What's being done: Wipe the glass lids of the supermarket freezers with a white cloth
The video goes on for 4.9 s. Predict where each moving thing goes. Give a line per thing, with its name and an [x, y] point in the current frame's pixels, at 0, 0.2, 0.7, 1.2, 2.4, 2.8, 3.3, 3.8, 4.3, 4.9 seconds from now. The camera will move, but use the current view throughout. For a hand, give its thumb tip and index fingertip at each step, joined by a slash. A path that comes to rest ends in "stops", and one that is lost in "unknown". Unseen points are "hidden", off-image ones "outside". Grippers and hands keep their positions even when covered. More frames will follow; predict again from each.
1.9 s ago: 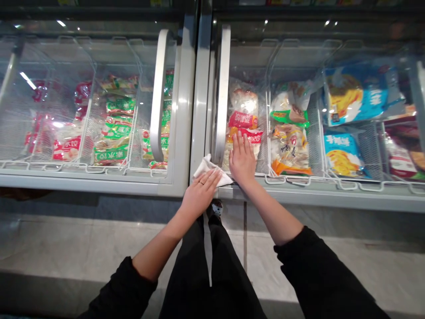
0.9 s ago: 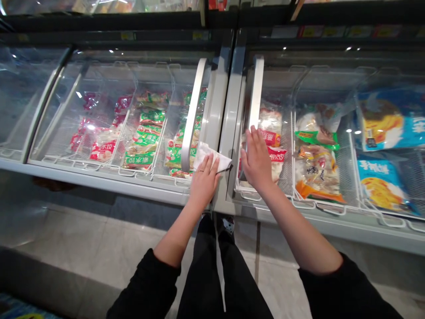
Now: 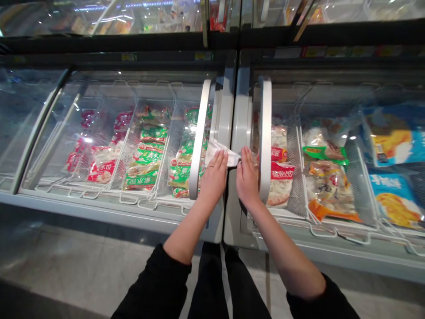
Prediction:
white cloth: [220, 155] [223, 167] [230, 138] [234, 95] [225, 187] [233, 226] [217, 221] [189, 216] [206, 198] [215, 159]
left hand: [221, 172]/[230, 154] [230, 179]/[235, 162] [237, 151]/[240, 137] [241, 108]/[243, 96] [234, 205]/[237, 189] [245, 246]/[247, 226] [225, 240]/[224, 222] [196, 227]/[196, 211] [211, 210]/[212, 192] [216, 166]/[216, 152]
right hand: [240, 164]/[242, 144] [248, 151]/[245, 126] [260, 121]/[259, 102] [259, 122]/[256, 103] [248, 196]/[238, 175] [261, 229]/[251, 210] [246, 230]/[235, 215] [215, 177]/[213, 157] [227, 174]/[220, 158] [227, 149]/[221, 133]

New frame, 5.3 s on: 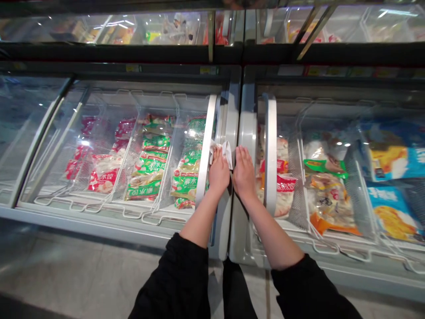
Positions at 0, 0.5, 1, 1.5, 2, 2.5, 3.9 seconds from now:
white cloth: [221, 154] [221, 140] [221, 128] [225, 109] [225, 117] [217, 195] [196, 197]
left hand: [222, 159]/[222, 148] [223, 144]/[222, 134] [224, 132]/[224, 124] [226, 112]/[226, 107] [226, 121]/[226, 114] [221, 202]/[218, 185] [201, 193]/[199, 176]
right hand: [236, 163]/[233, 148] [238, 157]/[232, 141] [236, 141]/[235, 128] [238, 141]/[235, 127] [238, 140]/[235, 128] [233, 140]/[229, 129] [221, 175]/[223, 157]

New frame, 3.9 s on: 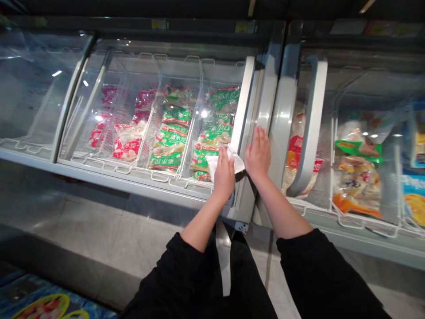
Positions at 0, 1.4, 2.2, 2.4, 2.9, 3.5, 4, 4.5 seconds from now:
white cloth: [224, 164] [229, 140] [232, 97] [235, 87] [236, 76] [235, 108] [209, 162] [215, 192]
left hand: [230, 159]/[228, 144] [235, 136]/[233, 117] [243, 101]/[251, 83] [246, 89]/[252, 66] [248, 73]/[257, 51] [241, 104]/[240, 84] [213, 173]/[223, 163] [219, 206]/[227, 192]
right hand: [251, 145]/[254, 127] [253, 147]/[253, 129] [254, 141]/[255, 120] [260, 110]/[263, 91] [263, 101]/[265, 84] [264, 103]/[264, 87] [263, 107]/[264, 92] [238, 204]/[241, 186]

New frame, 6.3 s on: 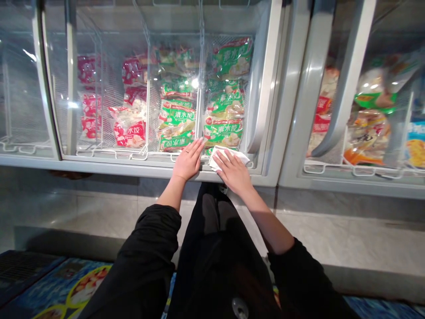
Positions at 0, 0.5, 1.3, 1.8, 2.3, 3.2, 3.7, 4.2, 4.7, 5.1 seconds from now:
white cloth: [228, 159] [226, 154] [235, 143] [234, 134] [235, 130] [230, 121] [228, 122] [231, 117] [229, 113] [235, 109]
left hand: [199, 157]/[206, 142] [198, 157]/[206, 140] [198, 157]/[206, 141] [198, 157]/[206, 141] [198, 157]/[206, 141] [200, 158]/[206, 142] [200, 131]/[202, 113] [204, 111]/[207, 92] stops
right hand: [218, 170]/[213, 156] [215, 166]/[212, 150] [223, 150]/[228, 133] [221, 144]/[225, 126] [222, 138]/[226, 120] [217, 131]/[212, 117] [216, 131]/[211, 118] [219, 125]/[216, 111] [215, 118]/[213, 104] [220, 112]/[222, 97]

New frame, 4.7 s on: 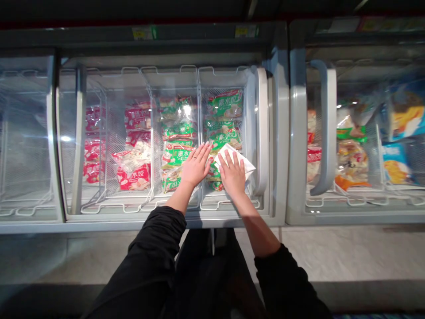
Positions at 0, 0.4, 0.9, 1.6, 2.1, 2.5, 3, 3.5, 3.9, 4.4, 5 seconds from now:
white cloth: [233, 161] [239, 158] [241, 151] [232, 139] [235, 133] [236, 114] [233, 105] [232, 111] [223, 125] [220, 125] [218, 119]
right hand: [221, 166]/[218, 153] [225, 161]/[226, 148] [230, 153]/[231, 140] [220, 144]/[217, 130] [222, 136]/[223, 123] [224, 117]/[223, 105] [220, 111]/[217, 99] [219, 118]/[215, 106] [211, 130]/[207, 118] [208, 130]/[203, 117] [207, 125]/[200, 115]

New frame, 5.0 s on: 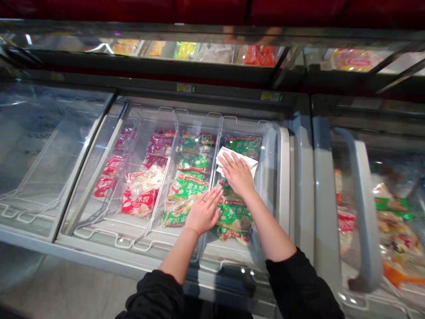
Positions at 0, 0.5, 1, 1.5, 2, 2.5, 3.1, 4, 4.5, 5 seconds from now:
white cloth: [236, 165] [244, 159] [244, 162] [256, 156] [258, 155] [258, 147] [256, 146] [234, 170] [229, 170] [226, 165]
left hand: [218, 208]/[224, 191] [216, 208]/[224, 191] [215, 209]/[223, 192] [211, 184]/[222, 169] [212, 164]/[223, 150] [212, 163]/[223, 151] [212, 163]/[222, 152] [208, 163]/[219, 154] [187, 165]/[196, 152] [187, 165]/[196, 151]
right hand: [224, 169]/[219, 157] [233, 163]/[227, 153] [231, 164]/[228, 153] [244, 157]/[243, 146] [246, 155]/[246, 144] [246, 143]/[246, 133] [242, 145]/[241, 134] [223, 169]/[227, 155] [218, 169]/[223, 156] [214, 163]/[219, 151]

